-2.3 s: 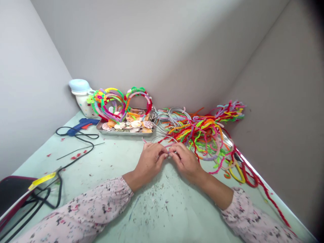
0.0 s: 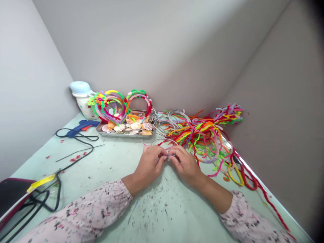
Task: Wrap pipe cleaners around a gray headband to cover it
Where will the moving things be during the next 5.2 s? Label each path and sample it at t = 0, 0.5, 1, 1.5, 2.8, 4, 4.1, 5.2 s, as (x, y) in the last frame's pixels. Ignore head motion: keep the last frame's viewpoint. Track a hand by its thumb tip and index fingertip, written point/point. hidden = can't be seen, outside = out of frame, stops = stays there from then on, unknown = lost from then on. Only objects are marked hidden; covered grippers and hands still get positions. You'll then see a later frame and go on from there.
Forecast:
left hand: (165, 157)/(167, 157) (164, 155)/(167, 156) (165, 156)/(167, 157) (164, 154)/(169, 153) (164, 155)/(169, 156) (162, 151)/(165, 151) (162, 151)/(164, 151) (164, 153)/(168, 153)
right hand: (171, 156)/(168, 156) (172, 156)/(167, 153) (171, 155)/(168, 157) (174, 154)/(169, 149) (173, 155)/(169, 153) (168, 161)/(167, 152) (168, 162)/(167, 151) (170, 159)/(169, 159)

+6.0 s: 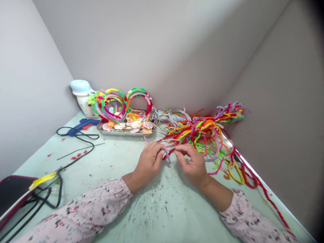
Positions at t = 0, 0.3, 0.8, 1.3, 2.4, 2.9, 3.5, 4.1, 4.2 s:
right hand: (177, 153)/(175, 150) (176, 152)/(172, 149) (175, 152)/(172, 150) (175, 152)/(172, 149) (172, 154)/(172, 149) (171, 154)/(172, 148) (171, 153)/(171, 149) (172, 155)/(168, 151) (172, 155)/(168, 151)

